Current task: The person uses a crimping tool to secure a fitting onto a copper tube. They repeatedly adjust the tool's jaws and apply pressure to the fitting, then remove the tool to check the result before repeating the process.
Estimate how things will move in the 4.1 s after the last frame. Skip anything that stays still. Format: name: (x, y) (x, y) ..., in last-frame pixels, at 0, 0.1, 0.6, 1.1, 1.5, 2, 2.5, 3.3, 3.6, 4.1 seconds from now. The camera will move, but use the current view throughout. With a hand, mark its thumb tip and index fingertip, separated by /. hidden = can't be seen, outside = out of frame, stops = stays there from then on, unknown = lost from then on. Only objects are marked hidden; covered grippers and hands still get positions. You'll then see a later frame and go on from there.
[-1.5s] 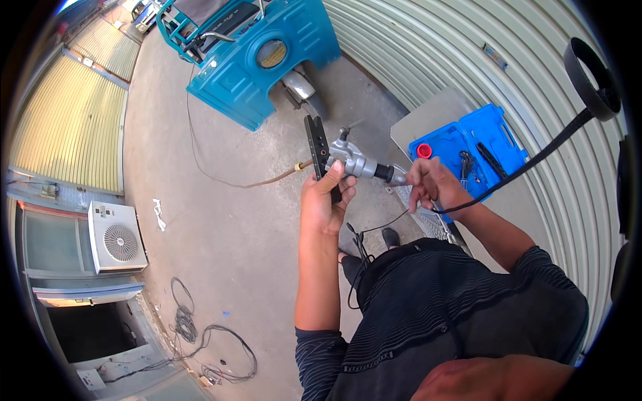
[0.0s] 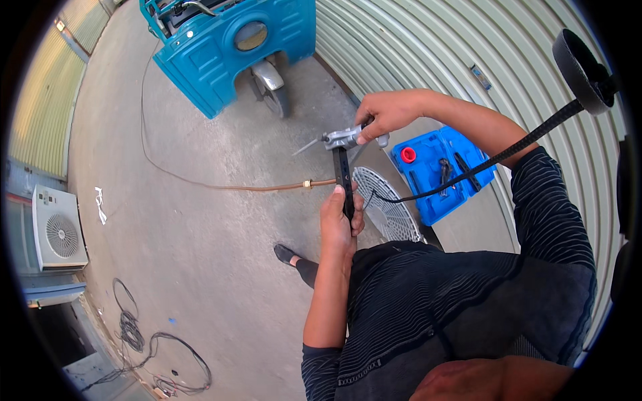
silver flaring tool with black clamp bar: (343, 143) (344, 151) (354, 185) (363, 215) (361, 217) (358, 205) (363, 199) (341, 258) (344, 253) (354, 254)
long copper tube with brass nut: (233, 188) (235, 189) (230, 191) (247, 205) (245, 204) (254, 202) (262, 198) (230, 219) (235, 224) (218, 215)
left hand: (337, 186)/(355, 186) (336, 187)/(355, 188) (346, 197)/(361, 198) (354, 219)/(364, 227) (353, 221)/(360, 229) (359, 205)/(365, 212) (366, 194)/(373, 203) (321, 248)/(333, 250) (327, 255)/(336, 256) (336, 256)/(345, 255)
right hand: (361, 142)/(369, 138) (366, 153)/(372, 147) (380, 193)/(382, 184) (379, 223)/(374, 214) (375, 213)/(370, 204) (361, 198)/(350, 188) (351, 213)/(349, 214) (341, 244)/(311, 247) (330, 252)/(313, 250) (331, 255)/(324, 249)

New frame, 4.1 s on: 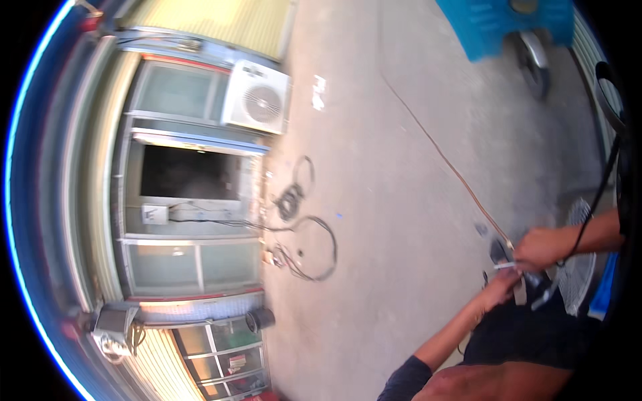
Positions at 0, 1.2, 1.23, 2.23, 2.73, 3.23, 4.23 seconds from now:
silver flaring tool with black clamp bar: (530, 279) (541, 260) (542, 262) (541, 283) (544, 294) (549, 281) (539, 289)
long copper tube with brass nut: (446, 162) (466, 181) (468, 184) (491, 211) (495, 219) (491, 210) (459, 179)
left hand: (517, 268)/(522, 272) (537, 262)/(533, 270) (539, 263)/(535, 271) (540, 294)/(540, 290) (545, 305)/(544, 296) (546, 287)/(546, 284) (540, 282)/(541, 287)
right hand: (518, 266)/(516, 256) (549, 270)/(546, 254) (550, 272)/(549, 256) (545, 291)/(538, 281) (542, 294)/(545, 282) (559, 288)/(556, 270) (531, 277)/(534, 268)

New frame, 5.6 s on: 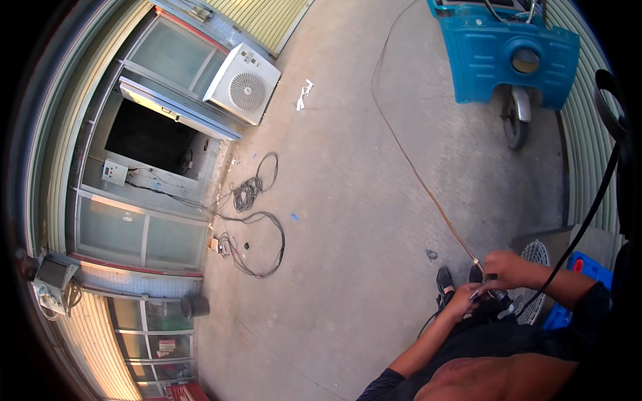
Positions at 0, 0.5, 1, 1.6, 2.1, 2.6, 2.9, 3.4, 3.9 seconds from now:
silver flaring tool with black clamp bar: (494, 294) (496, 293) (503, 290) (501, 294) (498, 292) (510, 280) (512, 267) (540, 248) (510, 267)
long copper tube with brass nut: (419, 178) (421, 180) (426, 181) (453, 224) (453, 236) (454, 205) (461, 195) (479, 178) (448, 178)
left hand: (483, 285)/(488, 288) (485, 286)/(491, 287) (490, 286)/(493, 291) (491, 299)/(495, 296) (491, 301)/(492, 300) (501, 261)/(507, 283) (509, 256)/(510, 276) (531, 238)/(539, 255) (502, 252)/(507, 271)
right hand: (483, 291)/(490, 278) (481, 279)/(489, 271) (499, 272)/(496, 252) (506, 274)/(496, 261) (505, 285)/(499, 271) (512, 276)/(512, 260) (514, 267)/(527, 256) (551, 254)/(557, 252) (514, 263)/(503, 245)

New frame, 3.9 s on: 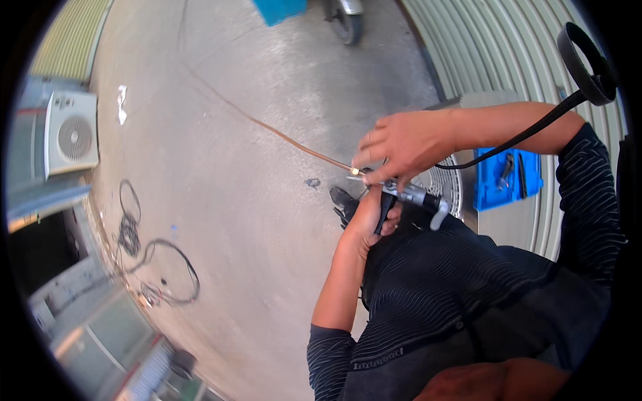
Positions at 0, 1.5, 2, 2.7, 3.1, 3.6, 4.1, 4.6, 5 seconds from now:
silver flaring tool with black clamp bar: (401, 192) (387, 232) (404, 220) (362, 127) (433, 39) outside outside (491, 12) (492, 26)
long copper tube with brass nut: (266, 126) (233, 138) (228, 127) (191, 99) (173, 42) (160, 69) (185, 59) (195, 60) (200, 70)
left hand: (381, 176)/(399, 194) (377, 217)/(392, 236) (381, 205)/(392, 218) (326, 118)/(367, 134) (376, 11)/(443, 36) outside outside outside outside/(468, 14)
right hand: (403, 190)/(377, 177) (390, 239)/(403, 216) (394, 222)/(403, 202) (531, 237)/(500, 224) (539, 105)/(572, 71) unknown

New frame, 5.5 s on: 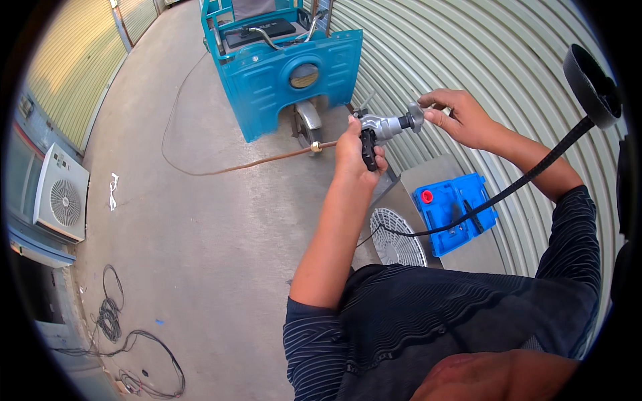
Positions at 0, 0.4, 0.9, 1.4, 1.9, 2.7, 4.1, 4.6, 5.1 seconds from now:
silver flaring tool with black clamp bar: (379, 127) (379, 137) (395, 133) (392, 139) (387, 144) (395, 146) (397, 148) (404, 142) (405, 143)
long copper tube with brass nut: (229, 169) (230, 172) (240, 167) (240, 173) (240, 171) (245, 173) (249, 179) (256, 177) (252, 175)
left hand: (349, 116)/(366, 126) (351, 122)/(367, 133) (361, 119)/(380, 132) (363, 127)/(379, 139) (358, 128)/(374, 140) (366, 133)/(382, 145) (368, 134)/(383, 145) (371, 128)/(388, 139) (373, 128)/(389, 141)
right hand: (424, 115)/(423, 108) (417, 113)/(423, 137) (425, 121)/(429, 124) (439, 145)/(430, 120) (422, 130)/(424, 128) (439, 139)/(429, 122) (434, 128)/(431, 120) (430, 132)/(433, 125) (447, 152)/(442, 128)

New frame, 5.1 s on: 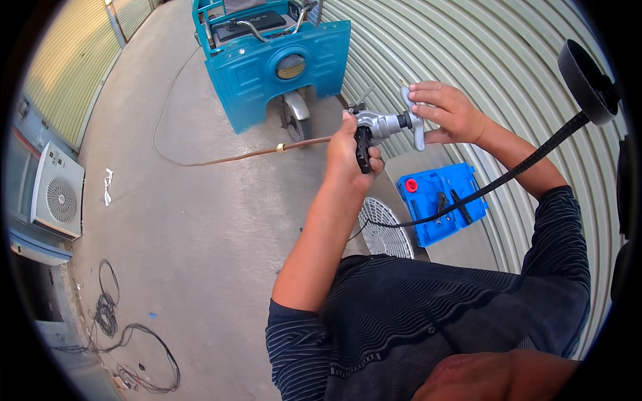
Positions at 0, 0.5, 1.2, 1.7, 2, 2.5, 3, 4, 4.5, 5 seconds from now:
silver flaring tool with black clamp bar: (376, 125) (379, 120) (375, 117) (361, 122) (365, 135) (367, 139) (364, 128) (380, 182) (353, 119) (367, 133)
long copper tube with brass nut: (225, 160) (230, 155) (230, 163) (216, 167) (227, 166) (217, 154) (232, 150) (247, 174) (220, 137) (238, 148)
left hand: (343, 111)/(361, 124) (348, 105)/(365, 117) (339, 105)/(361, 114) (330, 108)/(348, 118) (339, 124)/(354, 134) (336, 130)/(354, 142) (324, 122)/(355, 130) (361, 175)/(373, 183) (316, 108)/(341, 123) (343, 127)/(358, 135)
right hand: (421, 134)/(413, 108) (407, 109)/(420, 110) (423, 128)/(411, 104) (386, 128)/(412, 105) (380, 115)/(398, 134) (416, 143)/(398, 110) (407, 146)/(398, 96) (403, 178)/(407, 178) (408, 141)/(386, 95) (390, 132)/(393, 123)

